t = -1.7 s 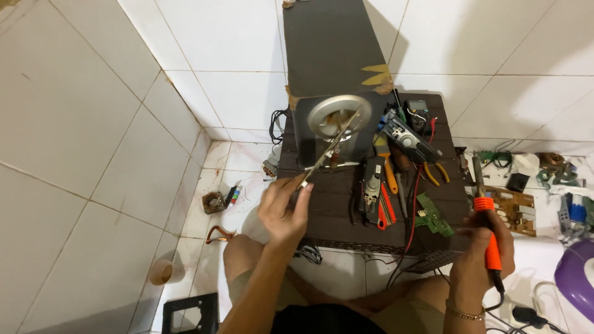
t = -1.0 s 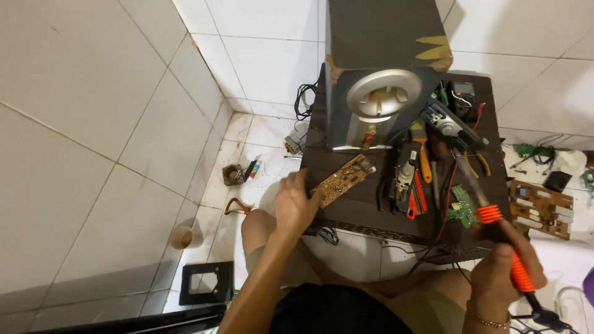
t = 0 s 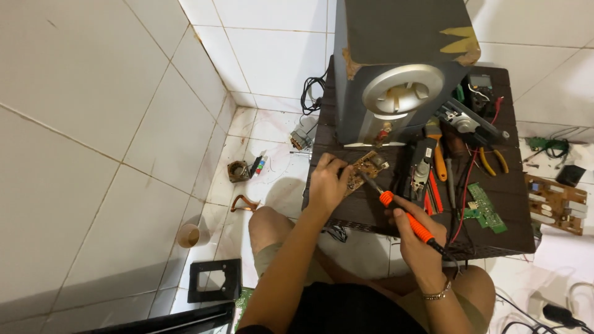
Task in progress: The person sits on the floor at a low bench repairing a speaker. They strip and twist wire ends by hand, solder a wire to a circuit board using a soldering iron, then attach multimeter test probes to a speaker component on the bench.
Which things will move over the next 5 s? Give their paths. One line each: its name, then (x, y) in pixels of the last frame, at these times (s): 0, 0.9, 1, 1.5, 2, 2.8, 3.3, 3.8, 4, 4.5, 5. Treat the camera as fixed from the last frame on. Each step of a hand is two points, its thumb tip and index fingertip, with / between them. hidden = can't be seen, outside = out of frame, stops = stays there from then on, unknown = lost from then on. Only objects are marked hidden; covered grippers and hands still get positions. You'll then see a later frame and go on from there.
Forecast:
orange soldering iron: (399, 210) (394, 208) (395, 208) (388, 215) (388, 215) (398, 214) (395, 215) (396, 217) (395, 216) (393, 217) (389, 222)
left hand: (350, 168)/(345, 165) (351, 172)/(345, 171) (351, 171)/(346, 172) (353, 168)/(348, 171) (352, 169)/(347, 171) (351, 170)/(344, 174) (350, 171)/(345, 175) (354, 171)/(345, 175) (353, 171)/(345, 174) (350, 172)/(344, 176) (348, 175)/(343, 179)
right hand: (397, 212)/(397, 199) (391, 211)/(390, 198) (391, 210)/(390, 198) (381, 216)/(381, 203) (382, 216)/(381, 203) (395, 217)/(395, 204) (389, 216)/(389, 203) (389, 214)/(385, 205) (388, 214)/(384, 206) (388, 216)/(384, 208) (381, 224)/(378, 211)

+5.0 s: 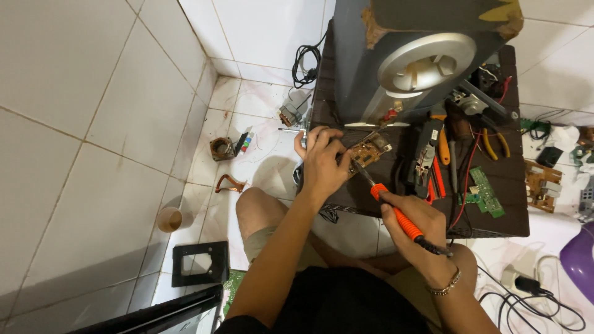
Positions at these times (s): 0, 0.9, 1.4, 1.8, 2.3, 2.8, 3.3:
orange soldering iron: (392, 205) (393, 212) outside outside (524, 228) (569, 241) (569, 241)
left hand: (348, 153)/(343, 157) (353, 149)/(348, 152) (370, 147)/(363, 146) (424, 162)/(421, 164) (452, 186)/(450, 189) (536, 210)/(532, 206) (380, 213)/(376, 205)
right hand: (385, 209)/(383, 195) (385, 213)/(384, 200) outside outside (533, 232)/(522, 224) (563, 172)/(506, 162) outside

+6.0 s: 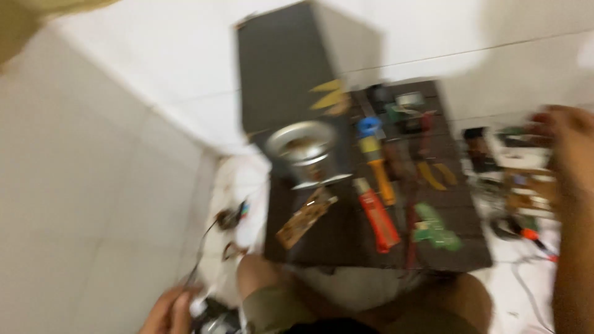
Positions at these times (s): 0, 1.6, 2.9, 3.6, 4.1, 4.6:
narrow brown circuit board: (306, 217) (371, 101) (373, 112) stops
small rectangular black speaker driver: (218, 317) (206, 305) (276, 212) (272, 233) stops
left hand: (184, 300)/(191, 289) (166, 307)/(180, 302) (256, 222)/(261, 220) (303, 233)/(303, 224) (293, 219)/(293, 213) (308, 220)/(309, 215)
right hand: (552, 116)/(542, 110) (390, 108)/(371, 91) (328, 206)/(321, 200) (323, 217)/(323, 210) (347, 325)/(331, 298) unknown

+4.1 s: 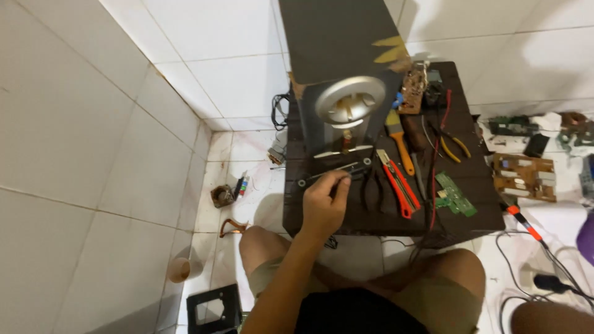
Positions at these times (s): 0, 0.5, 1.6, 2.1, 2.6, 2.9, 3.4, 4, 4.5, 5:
red multimeter probe lead: (433, 190) (433, 190) (462, 217) (441, 224) (392, 220) (411, 224) (374, 209) (398, 196) (389, 213) (381, 243)
black multimeter probe lead: (399, 242) (399, 242) (399, 242) (399, 242) (399, 242) (399, 242) (430, 251) (388, 254) (390, 260) (394, 253)
slim grey hand tool: (419, 178) (419, 178) (419, 178) (419, 178) (419, 178) (419, 178) (419, 178) (419, 178) (415, 188) (498, 203)
left hand: (347, 181)/(347, 175) (348, 188)/(348, 184) (357, 192)/(356, 188) (381, 194)/(381, 188) (375, 174)/(377, 173) (366, 163)/(366, 158) (354, 163)/(358, 161) (375, 188)/(377, 185) (373, 204)/(373, 198) (365, 207)/(366, 203)

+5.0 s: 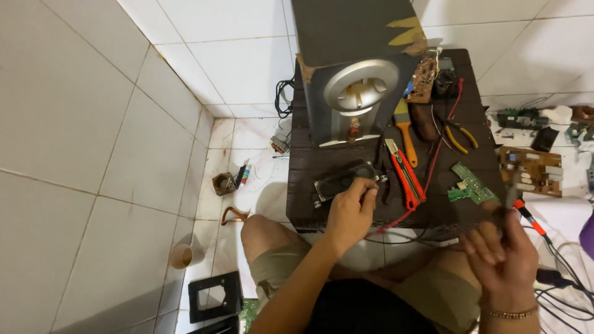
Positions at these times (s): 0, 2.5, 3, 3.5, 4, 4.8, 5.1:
red multimeter probe lead: (394, 223) (394, 183) (400, 220) (447, 227) (449, 235) (386, 231) (389, 237)
black multimeter probe lead: (399, 241) hidden (393, 239) (369, 237) (382, 247) (410, 236) (400, 249)
slim grey hand tool: (511, 193) hidden (430, 178) (404, 181) (387, 191) hidden hidden
left hand: (374, 194)/(375, 189) (392, 223)/(392, 220) (360, 167)/(364, 167) (367, 167)/(370, 161) (370, 170)/(373, 168) (374, 181)/(373, 177) (378, 180)/(376, 177)

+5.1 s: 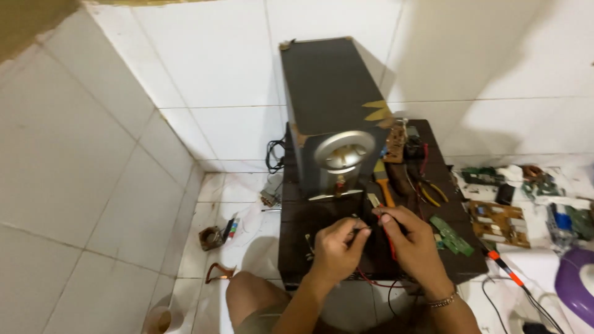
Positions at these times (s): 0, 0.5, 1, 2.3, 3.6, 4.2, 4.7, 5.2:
red multimeter probe lead: (381, 284) (373, 285) (382, 294) (384, 296) (355, 270) (356, 273) (382, 304) (388, 309)
black multimeter probe lead: (392, 295) (388, 290) (377, 283) (398, 282) (398, 282) (411, 262) (421, 247) (420, 252)
left hand: (365, 230)/(363, 228) (361, 235)/(358, 236) (369, 245)/(364, 244) (357, 233)/(355, 230) stops
right hand: (384, 219)/(374, 214) (363, 229)/(359, 224) (376, 231)/(379, 235) (393, 196)/(397, 189) (408, 149)/(412, 144) (383, 161)/(399, 158) (368, 228)/(366, 227) (364, 229)/(364, 228)

